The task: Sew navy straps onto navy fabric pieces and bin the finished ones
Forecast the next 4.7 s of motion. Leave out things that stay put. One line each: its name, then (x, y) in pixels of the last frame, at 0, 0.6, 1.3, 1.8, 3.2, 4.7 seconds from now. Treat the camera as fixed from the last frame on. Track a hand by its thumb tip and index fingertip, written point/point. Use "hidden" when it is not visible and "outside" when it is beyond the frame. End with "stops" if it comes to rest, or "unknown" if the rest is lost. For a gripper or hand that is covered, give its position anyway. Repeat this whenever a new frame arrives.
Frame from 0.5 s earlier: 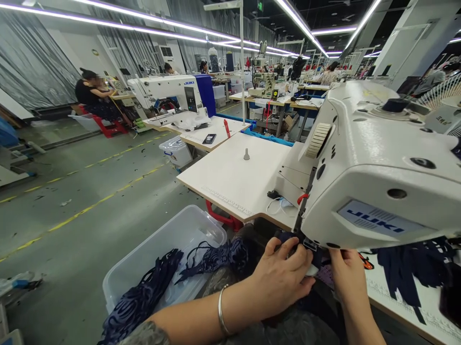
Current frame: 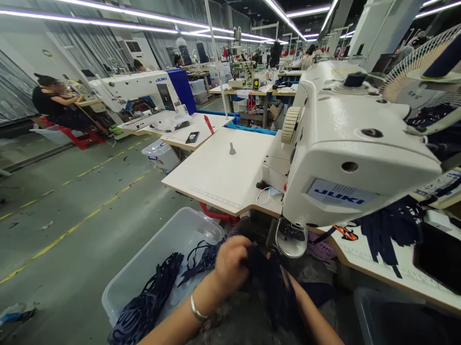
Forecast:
bunch of navy straps and fabric: (271, 283) (319, 283) (312, 279) (304, 315) (301, 258) (299, 256)
left hand: (246, 252)/(247, 259) (298, 285)/(298, 268) (301, 287)/(296, 279) (307, 309)/(302, 282) (287, 247)/(295, 235) (286, 246)/(291, 233)
right hand: (268, 253)/(270, 251) (325, 257)/(322, 269) (313, 256)/(305, 266) (299, 290)/(289, 292) (306, 229)/(314, 244) (304, 230)/(312, 241)

